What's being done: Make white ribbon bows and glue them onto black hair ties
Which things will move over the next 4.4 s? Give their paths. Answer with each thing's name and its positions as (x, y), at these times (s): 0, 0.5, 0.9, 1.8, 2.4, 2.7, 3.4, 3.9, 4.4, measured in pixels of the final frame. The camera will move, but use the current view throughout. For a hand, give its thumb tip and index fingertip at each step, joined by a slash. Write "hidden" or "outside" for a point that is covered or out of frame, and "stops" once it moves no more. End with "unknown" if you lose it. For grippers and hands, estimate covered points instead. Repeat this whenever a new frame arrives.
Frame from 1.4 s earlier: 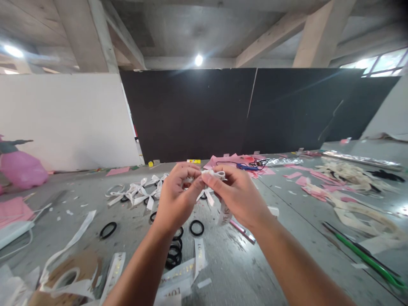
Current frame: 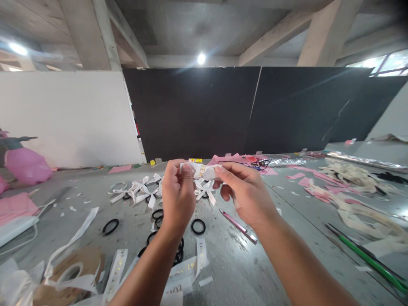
white printed ribbon bow: (203, 172) (206, 171) (196, 165) (207, 170) (207, 172) (207, 173) (203, 178) (206, 174) (215, 166)
left hand: (188, 163)/(190, 171) (197, 164)/(195, 168) (197, 165)/(186, 163) (203, 166)/(205, 177) (197, 166)/(199, 175) (192, 162)/(200, 172) (191, 166)/(194, 179) (195, 164)/(198, 171) (214, 175)/(212, 166)
right hand: (216, 167)/(210, 172) (217, 163)/(217, 168) (198, 179)/(200, 167) (207, 170)/(212, 179) (210, 171)/(218, 182) (209, 171)/(216, 182) (215, 168)/(210, 175) (209, 169)/(206, 169) (218, 164)/(218, 161)

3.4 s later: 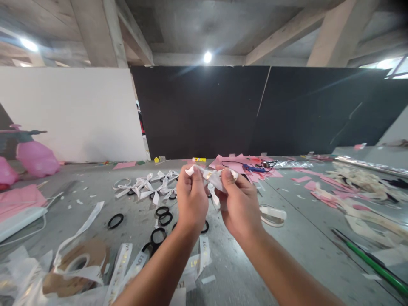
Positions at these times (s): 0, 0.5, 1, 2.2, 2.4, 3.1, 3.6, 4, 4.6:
white printed ribbon bow: (211, 176) (214, 173) (223, 165) (216, 170) (214, 170) (212, 175) (224, 169) (218, 169) (216, 170)
left hand: (200, 163)/(202, 177) (204, 162)/(206, 169) (222, 174)/(220, 164) (217, 170)/(214, 187) (208, 163)/(209, 189) (199, 158)/(207, 165) (225, 173)/(229, 177) (215, 172)/(211, 193) (217, 172)/(218, 183)
right hand: (223, 167)/(218, 174) (218, 167)/(215, 167) (226, 163)/(226, 160) (222, 167)/(218, 176) (219, 170)/(212, 170) (221, 168)/(212, 169) (220, 167)/(223, 178) (224, 164)/(221, 175) (221, 167)/(217, 166)

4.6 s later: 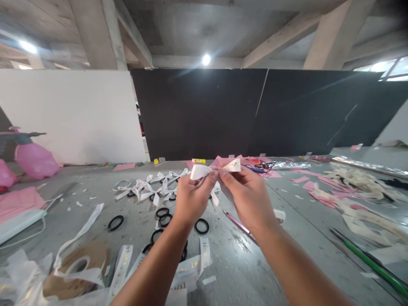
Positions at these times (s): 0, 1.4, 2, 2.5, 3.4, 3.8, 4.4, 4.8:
white printed ribbon bow: (216, 171) (227, 164) (210, 181) (219, 173) (204, 181) (203, 181) (214, 178) (214, 177)
left hand: (217, 173)/(218, 183) (209, 173)/(212, 162) (233, 202)/(231, 193) (222, 193)/(228, 188) (208, 168)/(213, 173) (203, 167)/(206, 172) (219, 178)/(218, 168) (220, 179)/(219, 163)
right hand: (221, 168)/(217, 167) (223, 169)/(224, 182) (216, 183)/(214, 181) (224, 178)/(216, 179) (214, 186)/(214, 188) (211, 190)/(215, 199) (216, 175)/(210, 180) (219, 173)/(215, 179)

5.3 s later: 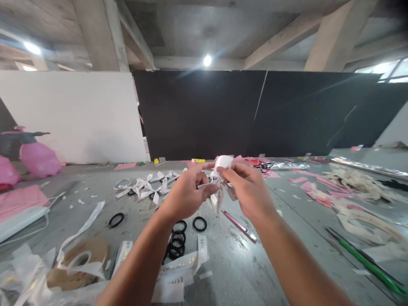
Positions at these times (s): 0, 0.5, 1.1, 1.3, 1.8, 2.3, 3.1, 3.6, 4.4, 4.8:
white printed ribbon bow: (222, 172) (224, 217) (213, 242) (216, 240) (216, 238) (212, 239) (218, 240) (223, 236) (225, 231) (215, 237)
left hand: (220, 186)/(219, 169) (227, 229)/(221, 223) (213, 235)/(209, 234) (211, 238)/(211, 245) (222, 251)/(214, 232) (217, 241)/(211, 239) (224, 248)/(216, 236) (223, 244)/(216, 238) (222, 248)/(220, 240) (214, 237)/(217, 246)
right hand: (218, 167)/(220, 179) (228, 210)/(223, 218) (216, 239)/(218, 238) (220, 238)/(220, 231) (217, 242)/(218, 231) (214, 250)/(221, 226) (212, 249)/(210, 237) (218, 236)/(216, 238) (224, 229)/(224, 238) (215, 243)/(214, 240)

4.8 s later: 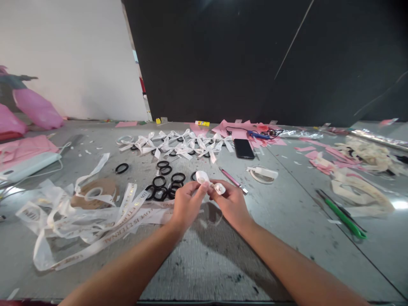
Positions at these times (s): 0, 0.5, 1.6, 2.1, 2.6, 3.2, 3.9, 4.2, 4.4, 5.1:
left hand: (208, 183)/(210, 191) (206, 181)/(205, 192) (208, 183)/(207, 176) (209, 188)/(212, 182) (207, 187)/(212, 183) (208, 188)/(207, 186) (204, 183)/(198, 197) (204, 183)/(198, 195) (207, 185)/(207, 190) (214, 190)/(209, 183)
right hand: (207, 188)/(207, 186) (212, 185)/(207, 186) (210, 184)/(214, 195) (210, 185)/(211, 192) (211, 185)/(211, 190) (209, 188)/(208, 189) (205, 194)/(214, 188) (206, 192)/(210, 188) (206, 189)/(208, 196) (211, 187)/(208, 179)

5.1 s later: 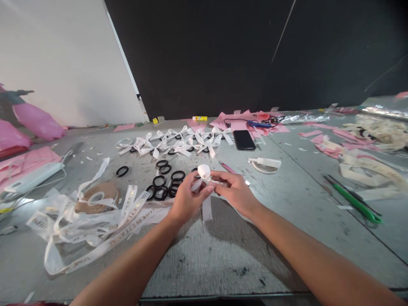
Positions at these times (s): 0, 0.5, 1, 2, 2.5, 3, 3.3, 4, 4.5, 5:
white printed ribbon bow: (205, 178) (208, 174) (207, 176) (212, 179) (203, 179) (199, 182) (211, 179) (224, 169) (235, 165) (243, 199)
left hand: (213, 186)/(208, 179) (207, 184)/(207, 178) (207, 183)/(205, 185) (212, 190)/(212, 193) (206, 182)/(208, 189) (200, 178)/(197, 192) (207, 185)/(210, 191) (200, 182)/(200, 175) (195, 179)/(198, 173) (203, 169)/(199, 165)
right hand: (209, 184)/(206, 175) (214, 176)/(216, 172) (209, 181)/(207, 180) (210, 179)/(212, 185) (206, 186)/(205, 179) (203, 192)/(211, 186) (205, 187)/(209, 190) (217, 170)/(217, 173) (232, 166)/(231, 171) (249, 172)/(247, 172)

